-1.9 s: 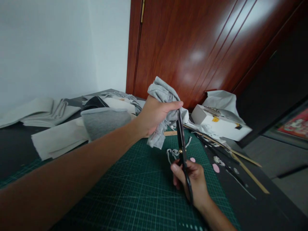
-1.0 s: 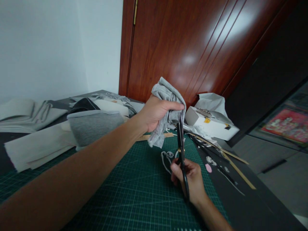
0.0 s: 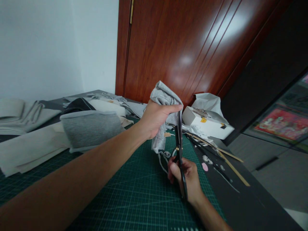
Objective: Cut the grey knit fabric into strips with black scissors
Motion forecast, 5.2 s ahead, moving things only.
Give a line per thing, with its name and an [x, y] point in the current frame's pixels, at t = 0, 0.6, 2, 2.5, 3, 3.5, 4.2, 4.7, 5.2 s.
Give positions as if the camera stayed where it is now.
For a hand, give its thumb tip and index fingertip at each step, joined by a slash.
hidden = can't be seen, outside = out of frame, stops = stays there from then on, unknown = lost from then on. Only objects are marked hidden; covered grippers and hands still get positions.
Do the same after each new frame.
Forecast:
left hand: [186, 107]/[178, 101] [187, 105]/[178, 105] [189, 105]/[179, 104] [188, 105]/[179, 104] [187, 102]/[178, 103] [187, 102]/[177, 103] [177, 101]/[173, 96] [182, 97]/[176, 94] unknown

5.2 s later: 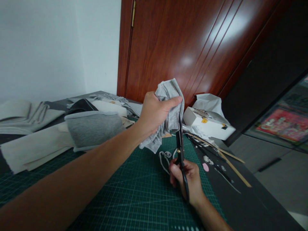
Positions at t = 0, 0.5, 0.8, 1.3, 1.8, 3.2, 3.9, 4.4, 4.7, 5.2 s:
grey knit fabric piece: [168, 114] [171, 119] [171, 119] [171, 118] [171, 118] [167, 122] [163, 127] [162, 130] [162, 132] [164, 135]
right hand: [168, 165]/[170, 171] [169, 164]/[170, 169] [168, 164]/[169, 170] [168, 162]/[169, 170] [168, 161]/[171, 172] [169, 160]/[174, 176] [167, 161]/[171, 170] [167, 161]/[170, 166] stops

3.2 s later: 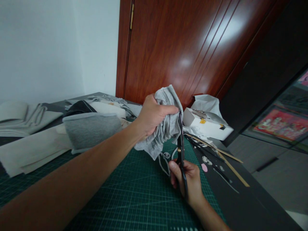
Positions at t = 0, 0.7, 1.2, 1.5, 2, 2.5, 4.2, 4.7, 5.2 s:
grey knit fabric piece: [165, 124] [161, 129] [161, 132] [161, 134] [162, 136] [162, 136] hidden [164, 135] [161, 135]
left hand: [180, 111]/[174, 106] [177, 116]/[177, 102] [177, 121]/[176, 108] [179, 123]/[178, 109] [180, 125]/[180, 110] [180, 124]/[181, 111] unknown
right hand: [167, 162]/[173, 177] [166, 162]/[169, 172] [166, 162]/[168, 167] [166, 162]/[169, 168] [168, 161]/[170, 167] [169, 159]/[173, 174] [168, 158]/[172, 169] stops

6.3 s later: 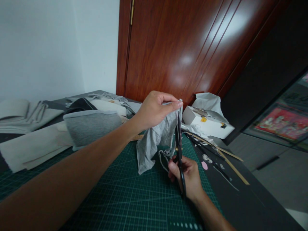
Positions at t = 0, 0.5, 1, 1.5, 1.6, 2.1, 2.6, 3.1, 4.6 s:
grey knit fabric piece: [158, 133] [158, 133] [157, 133] [156, 133] [156, 133] [154, 133] [153, 134] [149, 139] [149, 139]
left hand: [185, 105]/[183, 108] [185, 105]/[185, 108] [185, 104]/[184, 108] [186, 103]/[183, 109] [184, 103]/[182, 110] [179, 111]/[175, 112] [174, 118]/[178, 118] [172, 124]/[175, 124] [170, 127]/[173, 125]

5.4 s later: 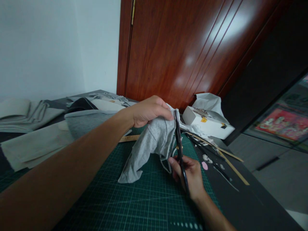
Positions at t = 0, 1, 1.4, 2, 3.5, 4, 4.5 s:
grey knit fabric piece: [152, 137] [151, 139] [151, 140] [149, 144] [166, 98] [149, 163] [162, 156]
black scissors: [180, 149] [178, 148] [179, 147] [183, 145] [222, 104] [185, 193] [197, 176]
left hand: [173, 122]/[175, 122] [173, 126]/[172, 126] [174, 127]/[172, 127] [173, 134]/[170, 134] [169, 107]/[165, 107] [152, 175]/[152, 176] [178, 160]/[173, 158]
right hand: [167, 159]/[173, 171] [167, 159]/[172, 170] [167, 159]/[171, 168] [171, 154]/[176, 165] [197, 101]/[208, 108] [165, 187]/[168, 200] [175, 175]/[175, 183]

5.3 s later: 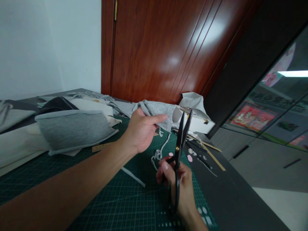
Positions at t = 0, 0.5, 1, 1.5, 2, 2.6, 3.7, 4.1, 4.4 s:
grey knit fabric piece: [156, 112] [153, 112] [153, 113] [154, 114] [155, 116] [154, 116] [154, 115] [153, 114] [157, 119]
black scissors: [178, 155] [170, 158] [169, 161] [169, 159] [172, 159] [173, 159] [172, 161] stops
left hand: [173, 117]/[167, 107] [170, 122]/[164, 105] [170, 125]/[162, 106] [172, 128]/[165, 110] [174, 131]/[166, 115] [173, 131]/[166, 115] [170, 121]/[164, 110] [172, 127]/[164, 109] [173, 133]/[167, 114]
right hand: [161, 159]/[160, 166] [155, 165]/[155, 170] [153, 171]/[154, 171] [155, 168]/[155, 164] [156, 165]/[159, 168] [157, 164]/[160, 171] [158, 167]/[160, 180] [156, 171]/[160, 182] [156, 172]/[159, 178]

